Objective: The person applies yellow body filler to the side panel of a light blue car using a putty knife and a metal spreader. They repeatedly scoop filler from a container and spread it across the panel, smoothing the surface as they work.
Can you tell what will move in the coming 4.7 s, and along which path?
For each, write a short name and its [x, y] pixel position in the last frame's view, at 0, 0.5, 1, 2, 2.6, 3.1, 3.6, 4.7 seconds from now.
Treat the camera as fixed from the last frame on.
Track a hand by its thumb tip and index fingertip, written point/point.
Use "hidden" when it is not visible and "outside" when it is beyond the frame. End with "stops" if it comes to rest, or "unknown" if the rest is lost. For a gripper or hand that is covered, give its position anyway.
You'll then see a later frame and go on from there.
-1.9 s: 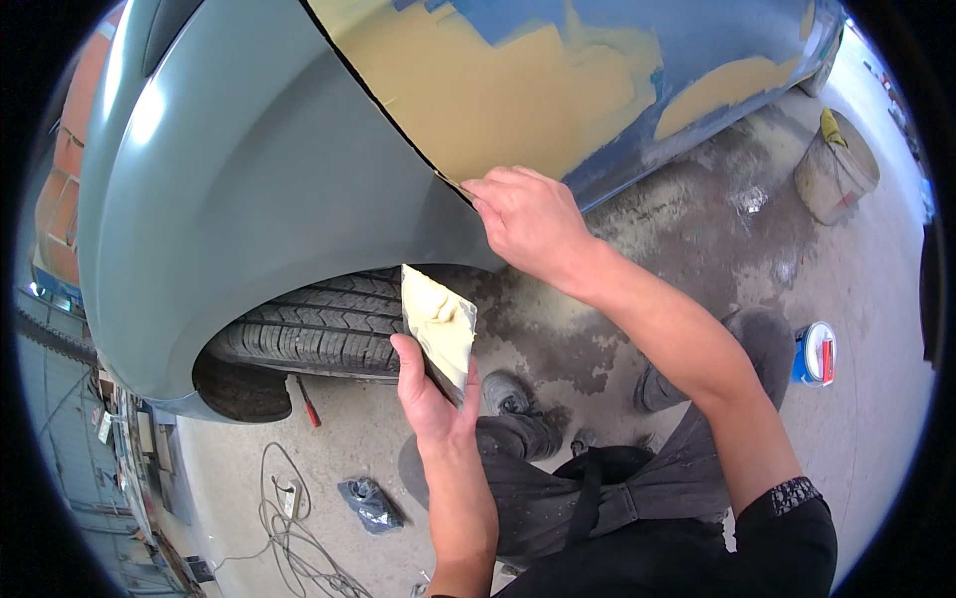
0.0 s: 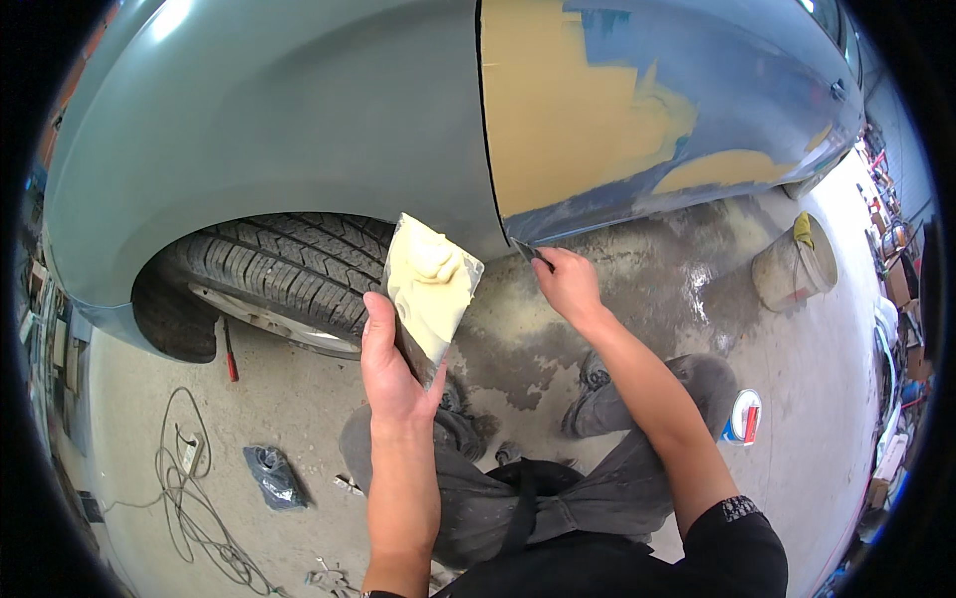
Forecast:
metal putty knife with dark grip and yellow filler: [429, 296] [436, 296] [437, 297] [484, 306] [457, 289] [386, 290] [401, 290] [428, 287]
wide dark metal spreader: [529, 254] [519, 243] [529, 208] [560, 268] [530, 273] [530, 193] [569, 34] [558, 59]
left hand: [366, 289]/[406, 265] [369, 291]/[410, 266] [371, 293]/[412, 265] [410, 305]/[463, 269] [410, 328]/[432, 293] [339, 346]/[372, 309] [340, 337]/[383, 312] [366, 325]/[406, 304]
right hand: [538, 263]/[540, 261] [533, 251]/[533, 246] [538, 210]/[534, 203] [568, 232]/[549, 227] [553, 313]/[518, 282] [579, 243]/[546, 206] [566, 78]/[528, 32] [555, 102]/[511, 61]

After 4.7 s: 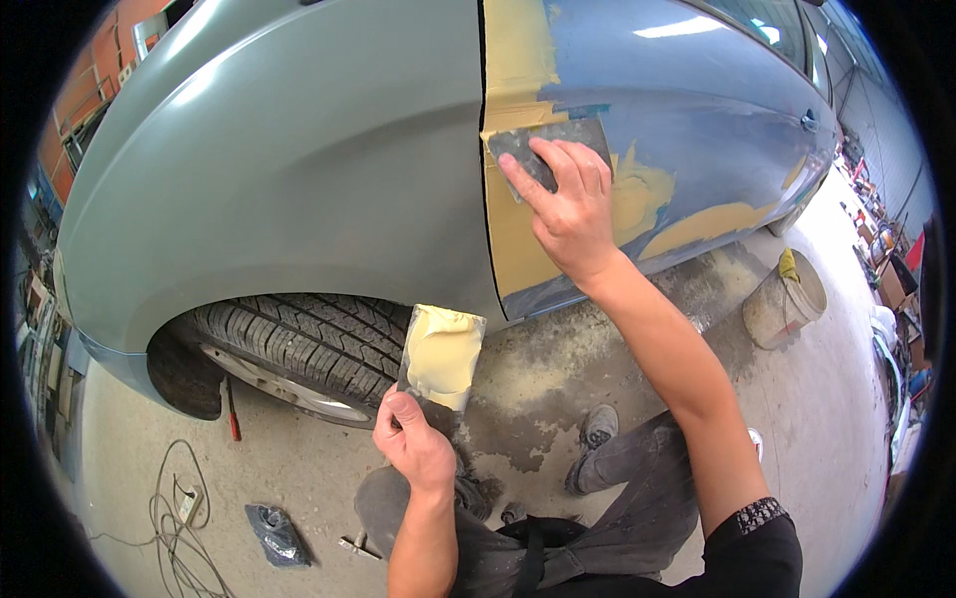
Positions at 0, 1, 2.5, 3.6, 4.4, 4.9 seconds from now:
metal putty knife with dark grip and yellow filler: [441, 363] [444, 364] [454, 365] [506, 361] [459, 358] [464, 363]
wide dark metal spreader: [548, 154] [545, 152] [537, 283] [562, 349] [543, 158] [538, 240]
left hand: [388, 396]/[420, 378] [392, 395]/[424, 376] [398, 395]/[424, 377] [480, 374]/[478, 348] [427, 371]/[432, 347] [432, 375]/[434, 352]
right hand: [547, 193]/[508, 159] [549, 193]/[507, 161] [537, 300]/[510, 292] [568, 353]/[546, 335] [543, 199]/[503, 161] [535, 272]/[502, 249]

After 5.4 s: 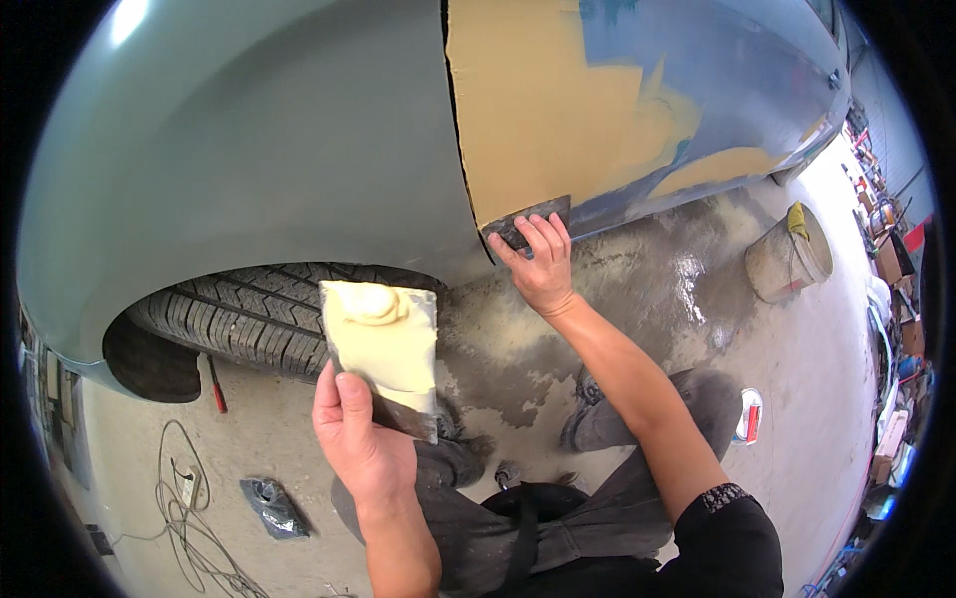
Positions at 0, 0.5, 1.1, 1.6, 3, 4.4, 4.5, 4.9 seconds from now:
metal putty knife with dark grip and yellow filler: [382, 354] [391, 343] [470, 341] [426, 355] [403, 353] [438, 379] [439, 380] [469, 352]
wide dark metal spreader: [527, 224] [527, 243] [543, 339] [526, 285] [490, 85] [508, 257] [505, 255] [544, 317]
left hand: [343, 374]/[346, 337] [352, 364]/[360, 331] [422, 363]/[433, 330] [371, 354]/[398, 327] [355, 358]/[379, 321] [385, 366]/[412, 342] [385, 367]/[412, 343] [413, 364]/[420, 336]
right hand: [527, 248]/[492, 236] [532, 273]/[508, 259] [560, 337]/[540, 308] [539, 286]/[539, 289] [507, 51]/[518, 76] [512, 267]/[509, 241] [515, 266]/[512, 240] [567, 337]/[549, 294]

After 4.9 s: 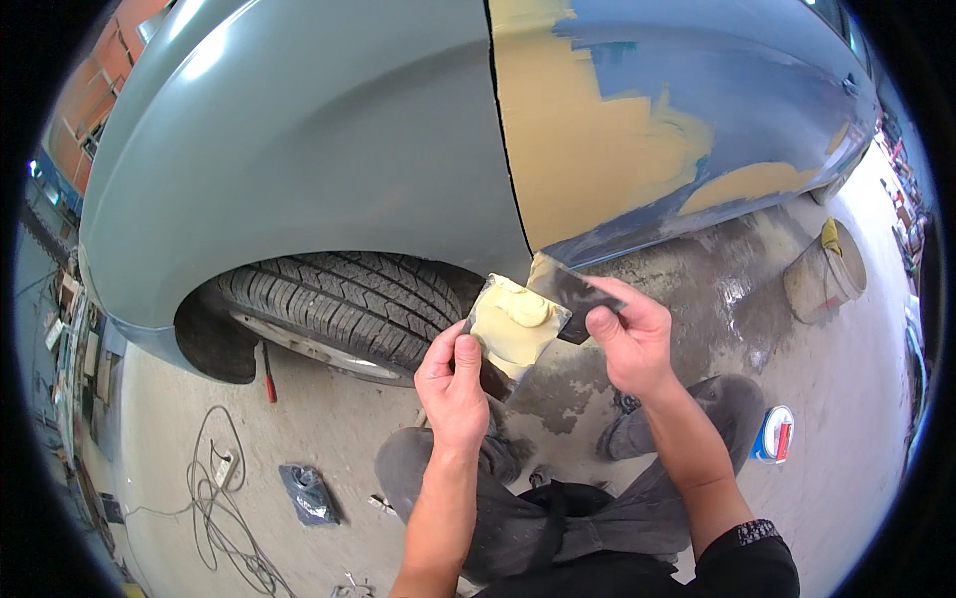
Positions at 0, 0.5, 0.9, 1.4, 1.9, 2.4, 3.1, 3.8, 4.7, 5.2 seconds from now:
metal putty knife with dark grip and yellow filler: [512, 330] [568, 393] [468, 332] [467, 334] [475, 333] [466, 330] [493, 339] [516, 323] [514, 275] [478, 304]
wide dark metal spreader: [571, 296] [594, 348] [555, 279] [531, 245] [520, 32] [551, 343] [571, 354] [647, 320] [635, 275] [699, 145]
left hand: [466, 336]/[473, 317] [519, 367]/[548, 354] [417, 327]/[445, 302] [418, 332]/[447, 303] [429, 329]/[457, 300] [425, 339]/[453, 314] [442, 334]/[480, 315] [457, 325]/[488, 299] [464, 323]/[482, 281] [418, 333]/[441, 306]
right hand: [588, 311]/[575, 278] [601, 320]/[583, 333] [561, 288]/[559, 276] [536, 257]/[534, 241] [530, 20]/[544, 38] [576, 330]/[562, 318] [577, 311]/[561, 315] [653, 328]/[653, 308] [650, 294]/[647, 268] [696, 149]/[701, 136]

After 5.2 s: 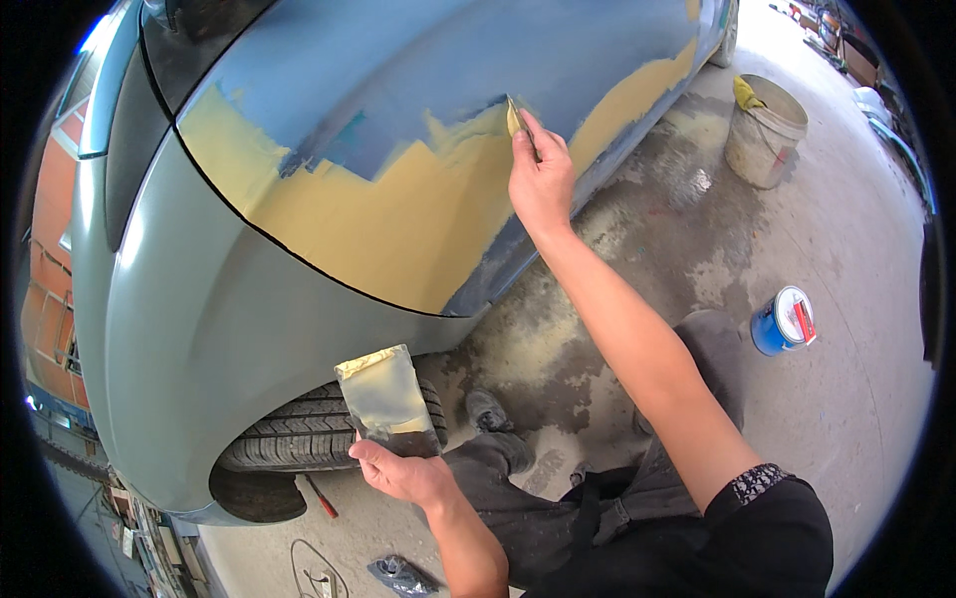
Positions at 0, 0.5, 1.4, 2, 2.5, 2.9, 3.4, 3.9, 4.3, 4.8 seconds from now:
metal putty knife with dark grip and yellow filler: [387, 402] [398, 398] [399, 403] [396, 406] [409, 398] [480, 367] [456, 361] [485, 373] [468, 396] [513, 394]
wide dark metal spreader: [520, 126] [427, 203] [519, 118] [522, 117] [506, 229] [508, 309] [527, 368] [516, 367] [529, 403] [556, 328]
left hand: [344, 452]/[365, 414] [352, 443]/[380, 406] [352, 445]/[380, 412] [348, 447]/[370, 416] [364, 432]/[384, 400] [436, 386]/[447, 366] [455, 421]/[440, 363] [527, 413]/[513, 389] [454, 405]/[467, 386] [482, 409]/[481, 392]
right hand: [517, 134]/[519, 115] [445, 219]/[439, 188] [513, 145]/[513, 117] [528, 141]/[524, 117] [511, 250]/[491, 230] [532, 316]/[500, 292] [539, 337]/[527, 338] [513, 330]/[496, 332] [519, 362]/[496, 363] [586, 328]/[557, 306]

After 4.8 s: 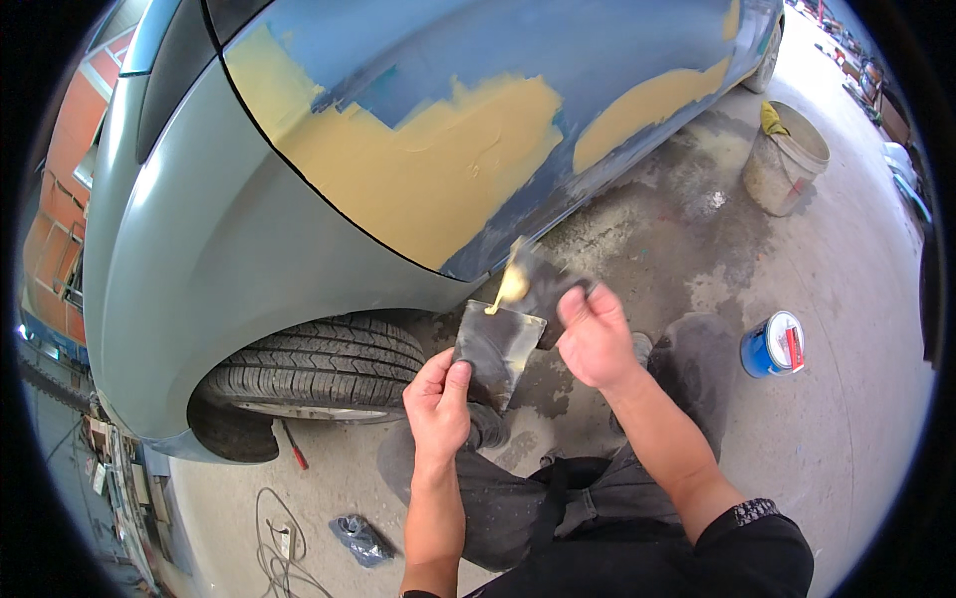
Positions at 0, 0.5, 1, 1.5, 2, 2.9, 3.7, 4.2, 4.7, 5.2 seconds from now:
metal putty knife with dark grip and yellow filler: [494, 353] [477, 331] [431, 338] [437, 337] [448, 336] stops
wide dark metal spreader: [544, 287] [520, 328] [568, 134] [551, 156] [532, 182] [502, 226] [494, 207] [499, 211] [514, 103] [529, 190]
left hand: [463, 362]/[464, 346] [464, 360]/[462, 339] [422, 372]/[412, 358] [428, 373]/[418, 360] [437, 371]/[424, 357] stops
right hand: [572, 291]/[547, 266] [537, 306]/[522, 293] [565, 148]/[569, 128] [556, 177]/[556, 155] [544, 199]/[532, 174] [506, 246]/[488, 225] [498, 230]/[478, 206] [496, 224]/[499, 197] [515, 133]/[497, 102] [543, 205]/[531, 183]

